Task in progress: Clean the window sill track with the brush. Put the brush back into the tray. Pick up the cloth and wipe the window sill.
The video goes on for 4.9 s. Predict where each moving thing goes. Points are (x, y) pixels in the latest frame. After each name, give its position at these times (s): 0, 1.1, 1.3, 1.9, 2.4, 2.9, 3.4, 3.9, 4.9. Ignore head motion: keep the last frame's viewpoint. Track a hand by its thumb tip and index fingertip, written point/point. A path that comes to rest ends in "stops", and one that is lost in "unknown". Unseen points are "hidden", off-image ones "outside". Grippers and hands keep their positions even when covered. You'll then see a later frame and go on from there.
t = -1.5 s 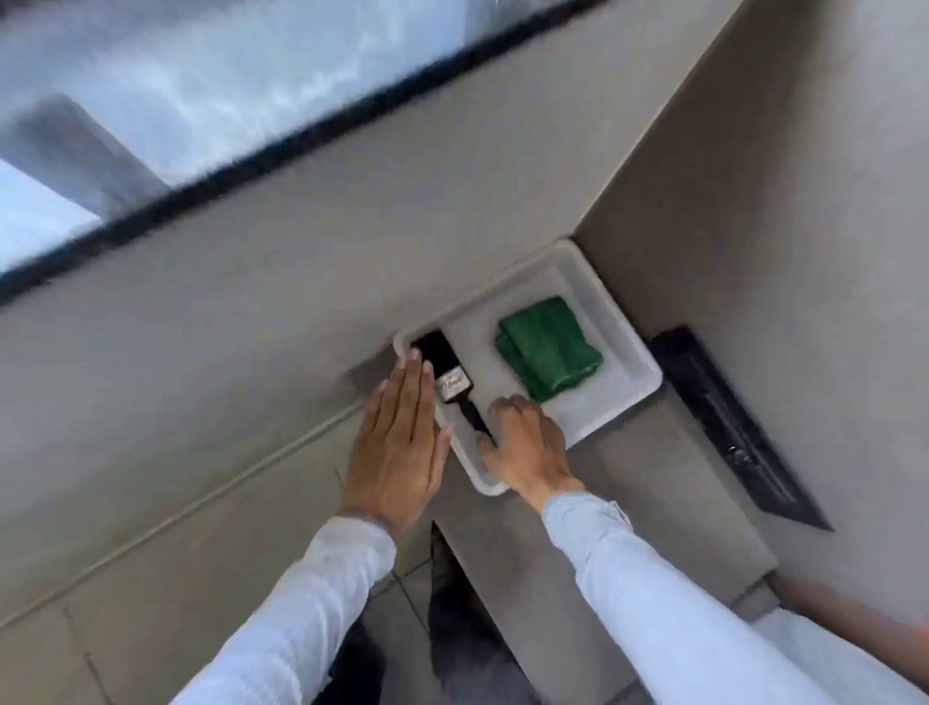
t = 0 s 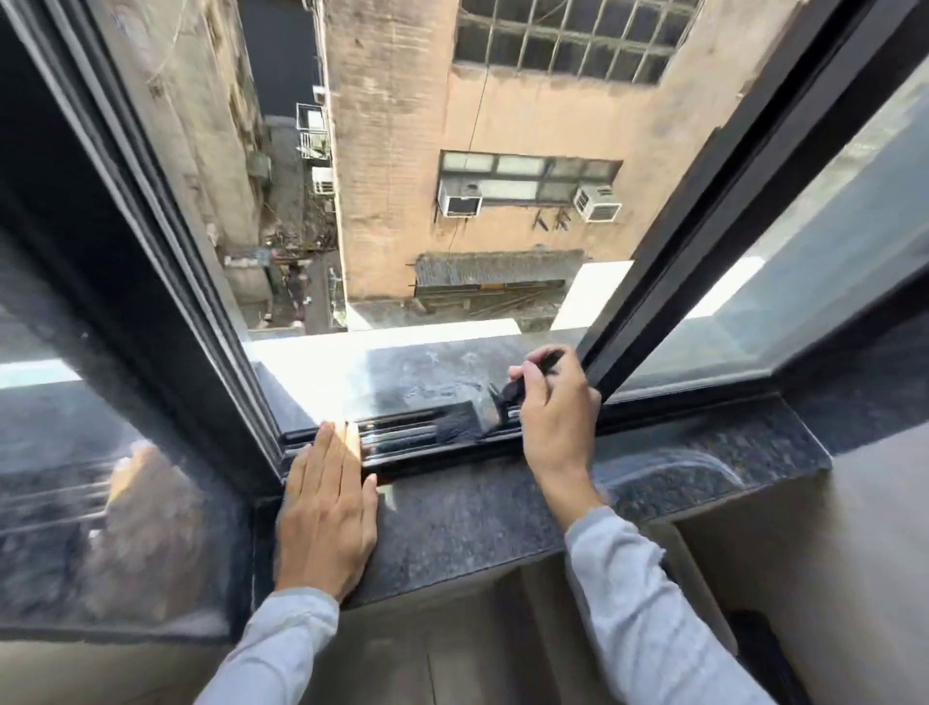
black-handled paintbrush: (492, 408) (519, 392) (611, 400) (642, 630) (591, 606) stops
green cloth: (653, 596) (653, 596) (653, 596) (653, 596) (653, 596) (655, 598) (605, 540) (508, 413) (441, 413)
left hand: (361, 480)/(341, 437) (363, 477)/(341, 431) (394, 489)/(364, 434) (610, 643)/(587, 600) (603, 645)/(573, 585) (628, 639)/(602, 580) (447, 544)/(405, 477) (352, 501)/(327, 451) (338, 503)/(324, 449)
right hand: (534, 363)/(529, 363) (542, 354)/(547, 350) (702, 404)/(706, 410) (666, 699)/(668, 688) (634, 617)/(650, 590) (662, 619)/(660, 581) (594, 569)/(615, 496) (497, 429)/(518, 385) (450, 446)/(434, 408)

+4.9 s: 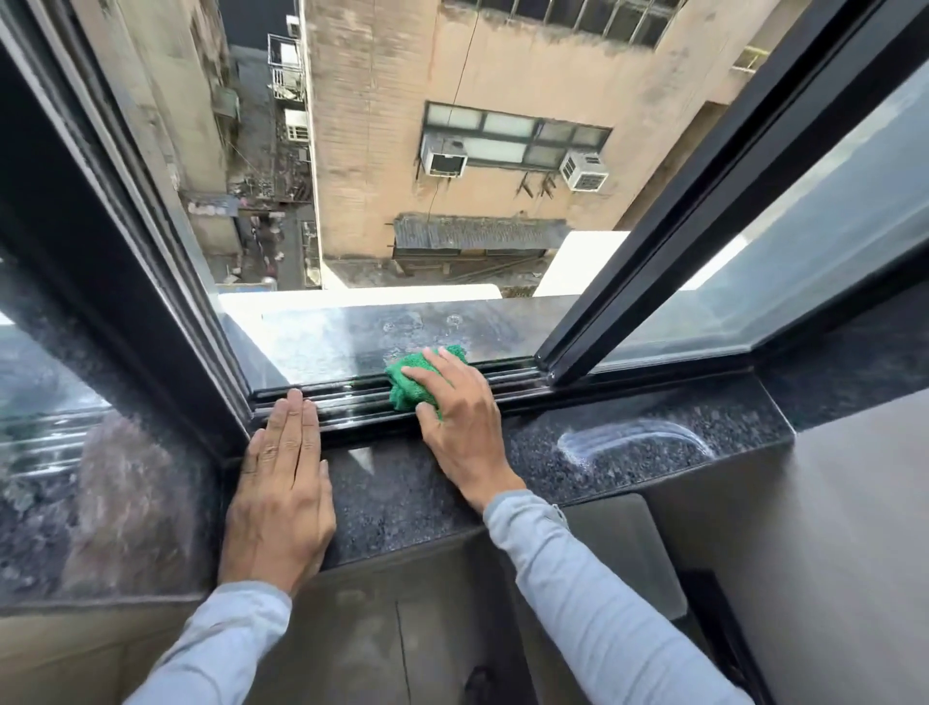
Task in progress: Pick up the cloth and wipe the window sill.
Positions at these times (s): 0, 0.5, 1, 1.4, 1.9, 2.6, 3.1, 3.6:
green cloth: (422, 376) (508, 363) (487, 400) (722, 429) (489, 453) (492, 463) (704, 434) (721, 645)
left hand: (313, 465)/(298, 409) (317, 464)/(297, 408) (323, 470)/(301, 413) (378, 484)/(354, 422) (365, 479)/(345, 421) (373, 478)/(345, 425) (374, 474)/(340, 425) (708, 607)/(679, 571)
right hand: (431, 411)/(416, 371) (511, 394)/(494, 361) (488, 424)/(462, 395) (737, 434)/(720, 405) (464, 483)/(456, 441) (473, 476)/(468, 433) (702, 447)/(694, 418) (752, 622)/(724, 599)

